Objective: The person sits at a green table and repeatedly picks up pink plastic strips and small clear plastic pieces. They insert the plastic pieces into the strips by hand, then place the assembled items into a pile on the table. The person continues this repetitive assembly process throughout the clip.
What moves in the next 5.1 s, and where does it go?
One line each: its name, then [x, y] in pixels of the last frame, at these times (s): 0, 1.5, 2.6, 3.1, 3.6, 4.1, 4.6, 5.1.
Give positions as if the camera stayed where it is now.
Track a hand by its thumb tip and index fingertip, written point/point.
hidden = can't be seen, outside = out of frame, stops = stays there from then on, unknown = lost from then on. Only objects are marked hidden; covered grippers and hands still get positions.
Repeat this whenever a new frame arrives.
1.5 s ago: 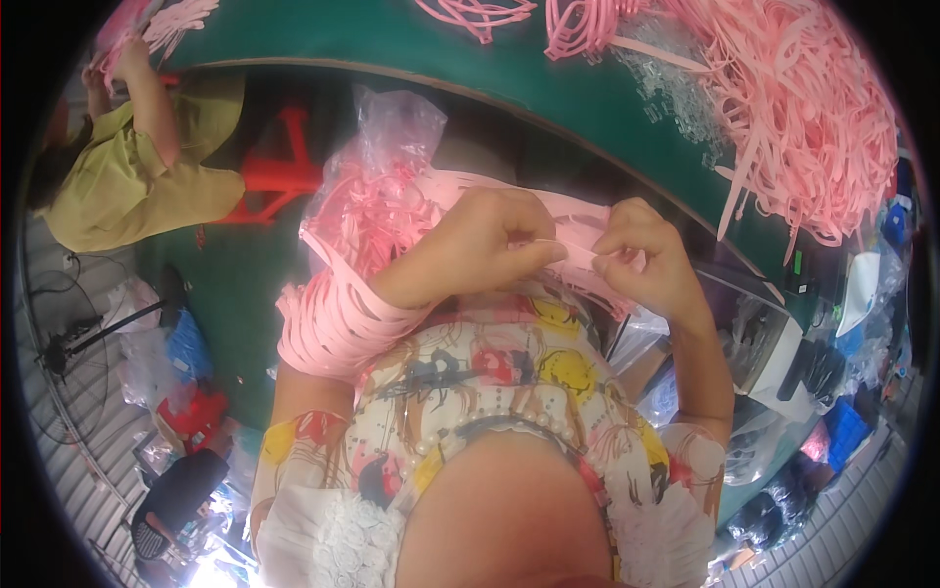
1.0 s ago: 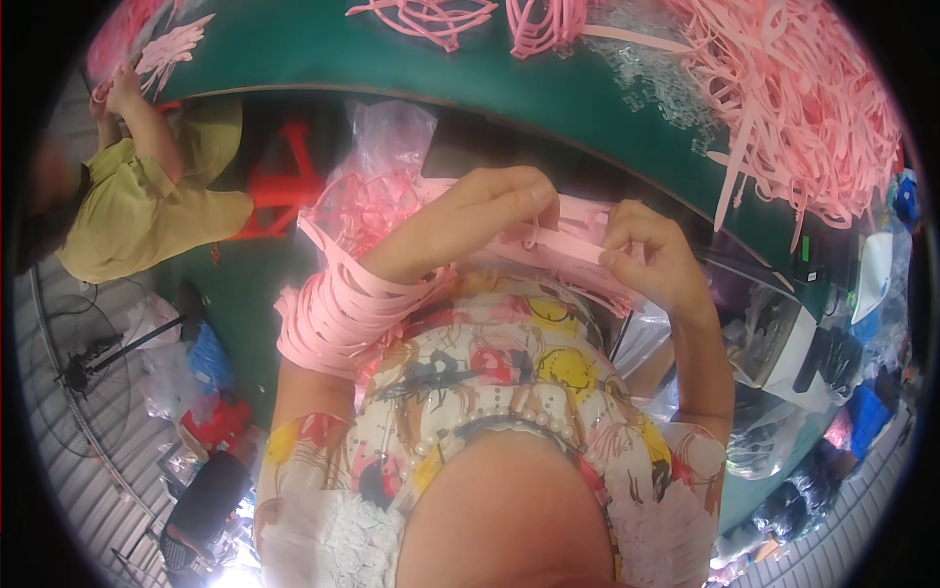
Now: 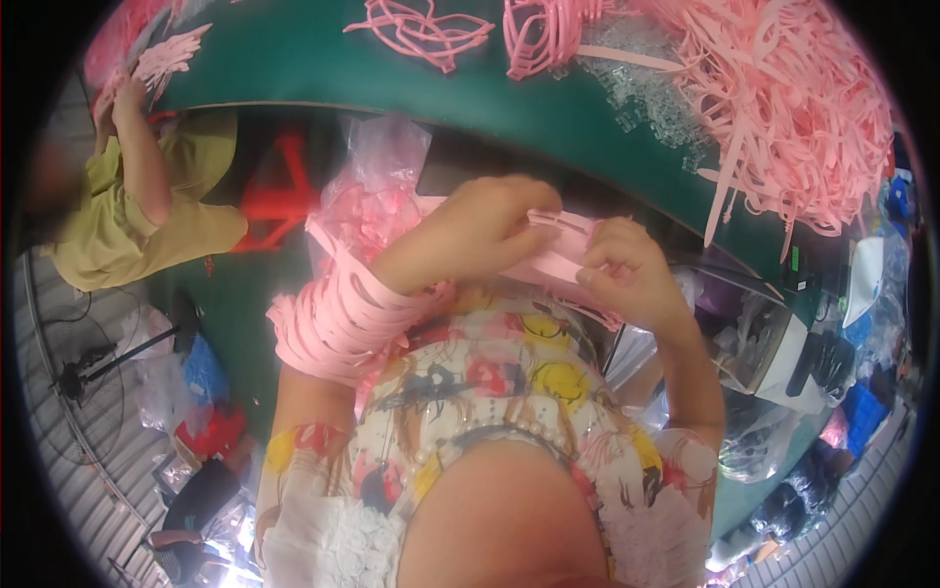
pink goggle frame: [576, 235] [570, 236] [553, 220] [543, 226] [541, 228] [555, 225] [559, 248] [562, 274]
pink strap: [558, 266] [545, 272] [548, 289] [552, 304] [561, 288] [555, 292] [553, 287] [542, 276]
clear plastic buckle: hidden [566, 138] [566, 272] [572, 281] [559, 285] [553, 291] [544, 286] [542, 272]
left hand: [545, 221]/[550, 205] [551, 157]/[558, 134] [554, 271]/[564, 265] [532, 290]/[562, 280] [546, 293]/[545, 288] [539, 295]/[541, 306] [529, 286]/[541, 293] [531, 277]/[531, 289]
right hand: [581, 276]/[588, 275] [571, 282]/[580, 281] [577, 287]/[583, 285] [578, 289]/[582, 287] [572, 284]/[575, 284] [565, 292]/[571, 287] [542, 305]/[544, 276] [548, 281]/[550, 269]

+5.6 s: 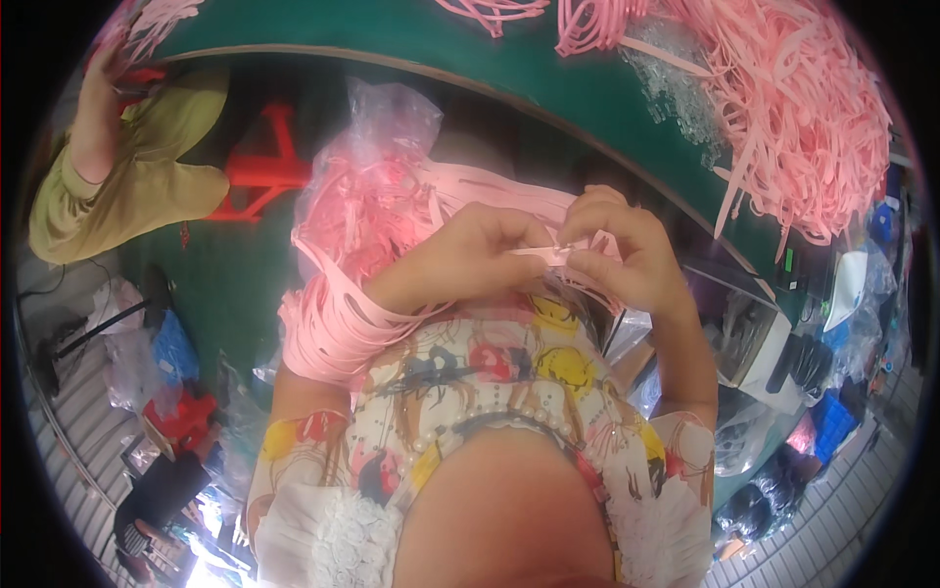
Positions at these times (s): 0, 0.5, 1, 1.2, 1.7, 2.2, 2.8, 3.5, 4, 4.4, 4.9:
pink goggle frame: [590, 279] [487, 134] [306, 239] hidden hidden hidden hidden hidden hidden hidden hidden
pink strap: [546, 256] [454, 189] [312, 260] hidden hidden hidden hidden hidden hidden hidden hidden
pink goggle frame: outside outside outside outside outside outside [497, 95] [499, 246] [559, 297] [518, 271] [487, 263]
pink strap: hidden hidden hidden hidden hidden hidden hidden [576, 281] [625, 286] [587, 236] [526, 241]
left hand: [550, 259]/[551, 266] [450, 184]/[474, 180] [507, 210]/[525, 198] [541, 232]/[558, 213] [525, 222]/[539, 205] [526, 243]/[540, 225] [493, 241]/[505, 215] [492, 240]/[502, 231] [547, 285]/[555, 281] [510, 245]/[525, 243] [476, 237]/[493, 231]
right hand: [571, 259]/[566, 242] [523, 201]/[526, 155] [338, 289]/[315, 267] [372, 191]/[366, 177] [522, 18]/[531, 18] [525, 13]/[532, 9] [575, 196]/[561, 194] [583, 279]/[587, 267] [614, 297]/[596, 285] [591, 267]/[583, 253] [543, 234]/[531, 236]

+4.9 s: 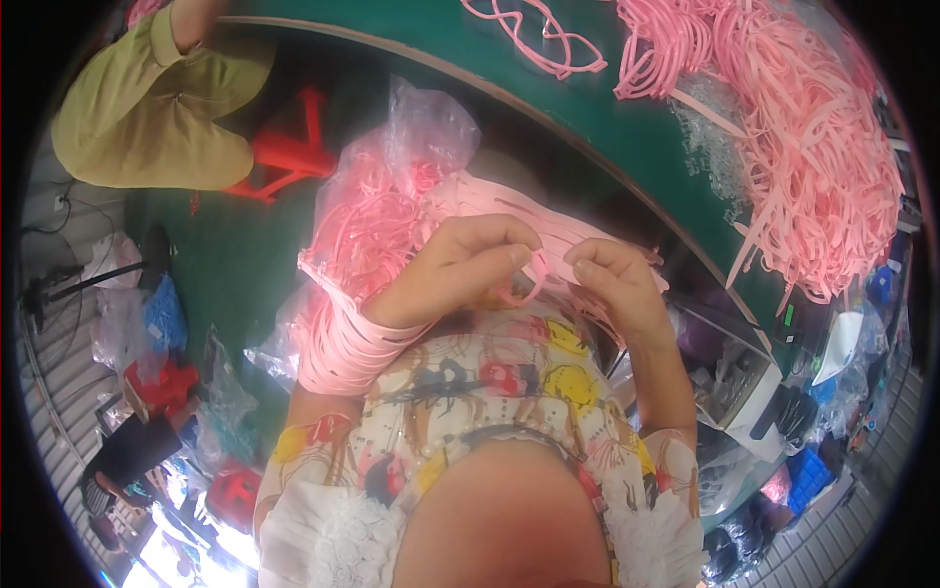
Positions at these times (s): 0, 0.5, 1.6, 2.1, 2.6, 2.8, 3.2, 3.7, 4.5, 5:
pink goggle frame: [521, 284] [540, 281] hidden hidden hidden hidden hidden hidden hidden hidden
pink strap: [558, 268] [550, 269] [557, 260] [552, 265] [563, 297] [566, 299] [565, 297] [565, 281] [541, 268] [541, 261]
clear plastic buckle: hidden hidden hidden hidden hidden hidden [650, 135] [625, 172] [542, 257] [544, 250]
left hand: [517, 257]/[532, 254] [532, 262]/[540, 267] [524, 269]/[517, 281] [515, 278]/[508, 284] [543, 306]/[541, 307] [543, 311]/[543, 306] [543, 306]/[542, 305] [549, 290]/[539, 297] [532, 277]/[531, 287] [533, 272]/[533, 282]
right hand: [575, 264]/[562, 264] [561, 263]/[556, 254] [587, 242]/[573, 243] [588, 244]/[570, 240] [679, 147]/[684, 134] [674, 122]/[678, 109] [654, 157]/[659, 136] [628, 186]/[634, 172] [557, 276]/[553, 255] [560, 262]/[552, 244]

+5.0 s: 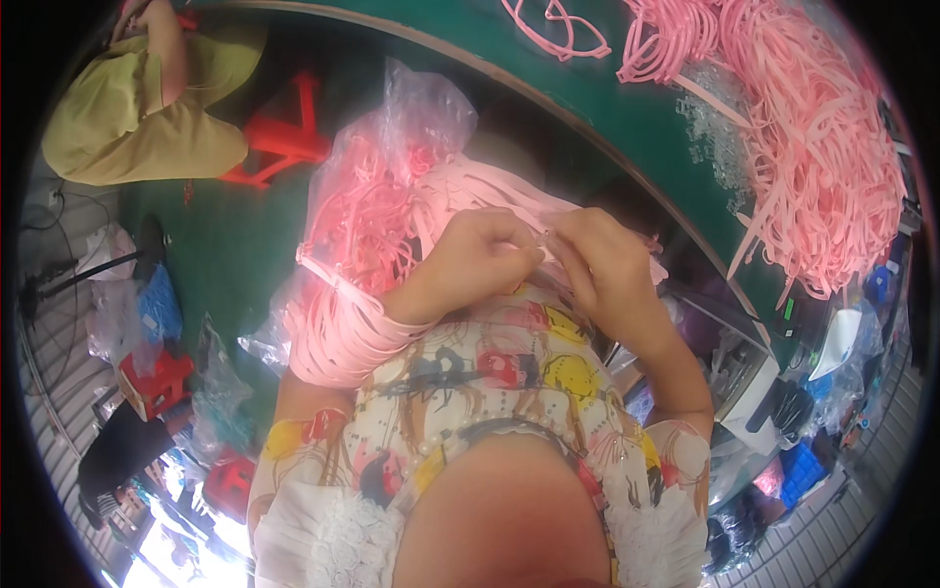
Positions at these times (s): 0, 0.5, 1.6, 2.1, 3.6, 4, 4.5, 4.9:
pink goggle frame: hidden hidden hidden hidden [530, 237] [519, 177] [655, 200] [598, 236]
pink strap: [540, 247] [539, 266] [541, 222] [544, 241] [522, 203] [527, 199] [533, 194] [538, 189]
left hand: [532, 258]/[532, 268] [511, 268]/[518, 274] [528, 230]/[537, 217] [520, 246]/[523, 237] [502, 191]/[499, 175] [489, 180]/[543, 161] [430, 130]/[463, 124] [542, 177]/[563, 182]
right hand: [560, 248]/[553, 230] [558, 264]/[547, 253] [549, 225]/[551, 219] [548, 244]/[553, 237] [562, 205]/[556, 195] [636, 229]/[630, 202] [703, 282]/[710, 266] [595, 262]/[629, 211]

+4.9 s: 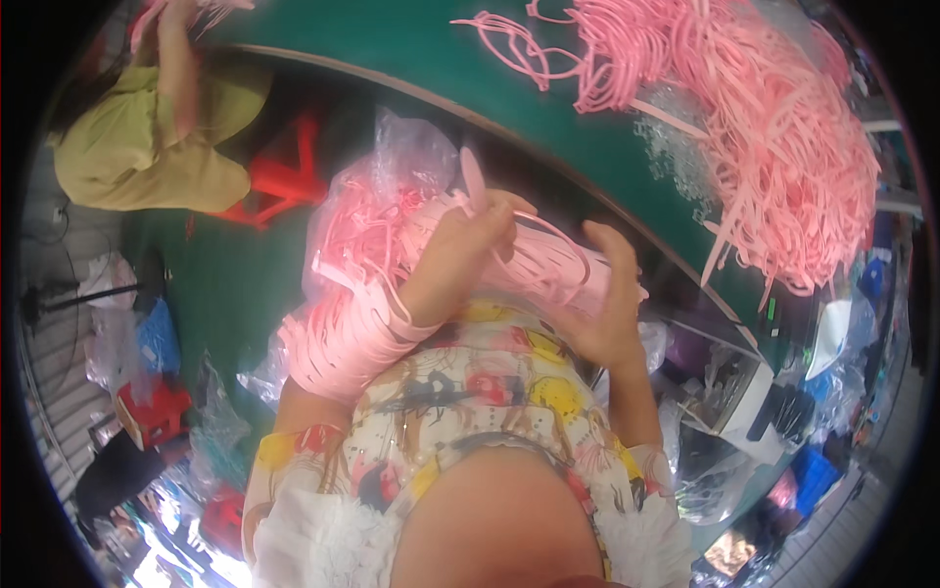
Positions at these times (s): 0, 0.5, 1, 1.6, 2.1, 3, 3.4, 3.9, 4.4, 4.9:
pink goggle frame: [566, 257] [605, 277] [596, 280] [597, 279] [601, 279] [578, 284] [577, 289] [566, 266] [576, 289] [597, 310]
pink strap: [507, 218] [562, 242] [569, 251] [571, 249] [573, 249] [527, 250] [525, 261] [538, 267] [550, 278] [567, 283]
clear plastic buckle: hidden [538, 227] [545, 237] [545, 237] [547, 239] [506, 237] hidden hidden hidden hidden
left hand: [509, 206]/[530, 210] [538, 224]/[552, 238] [551, 237]/[557, 257] [549, 235]/[549, 260] [548, 238]/[547, 264] [555, 258]/[551, 269] [558, 274]/[557, 261] [546, 263]/[549, 245] [527, 269]/[522, 280] [542, 280]/[530, 289]
right hand: [566, 282]/[591, 230] [574, 284]/[608, 230] [565, 285]/[595, 235] [564, 285]/[597, 231] [565, 285]/[598, 231] [554, 284]/[574, 238] [561, 276]/[579, 239] [548, 282]/[567, 233] [574, 297]/[573, 265] [590, 290]/[586, 284]

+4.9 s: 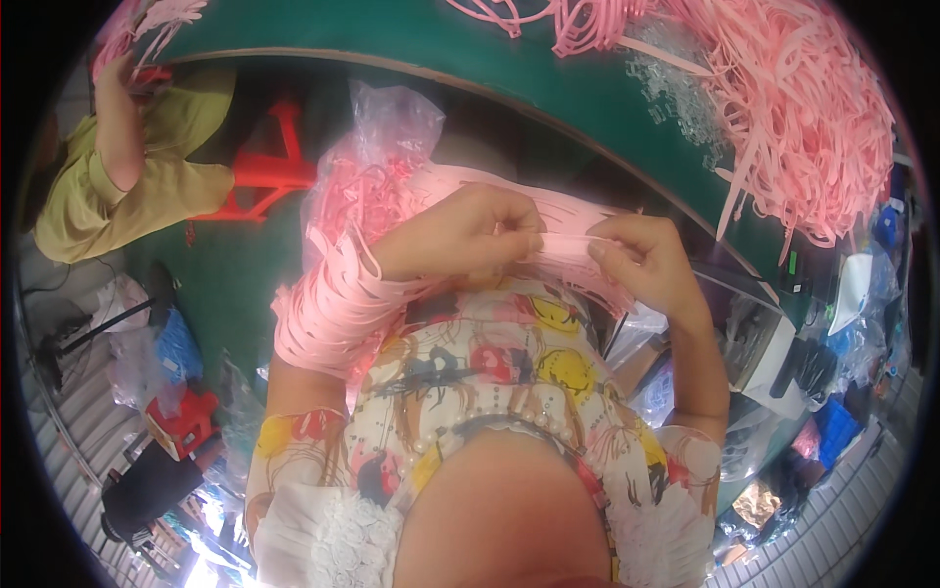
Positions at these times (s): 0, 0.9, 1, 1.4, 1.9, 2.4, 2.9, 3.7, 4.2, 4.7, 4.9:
pink goggle frame: [602, 272] [598, 243] [601, 243] [617, 273] [621, 234] hidden hidden hidden hidden hidden hidden
pink strap: [566, 245] [585, 258] [587, 257] [598, 250] [596, 242] [585, 241] [588, 237] [583, 262] [562, 267] [562, 270] [562, 286]
clear plastic buckle: hidden hidden hidden hidden hidden [649, 113] [642, 157] [581, 256] [581, 256] [586, 262] hidden
left hand: [536, 246]/[525, 256] [552, 250]/[531, 256] [551, 248]/[532, 253] [585, 229]/[563, 235] [606, 185]/[595, 185] [636, 123]/[651, 105] [638, 159]/[639, 148] [566, 253]/[567, 248] [568, 252]/[578, 243] [555, 255]/[571, 243] [543, 276]/[573, 271]
right hand: [593, 251]/[589, 244] [608, 276]/[609, 270] [612, 271]/[612, 268] [613, 262]/[614, 259] [617, 258]/[622, 263] [602, 262]/[612, 264] [605, 260]/[614, 260] [593, 271]/[599, 263] [587, 272]/[594, 265] stops

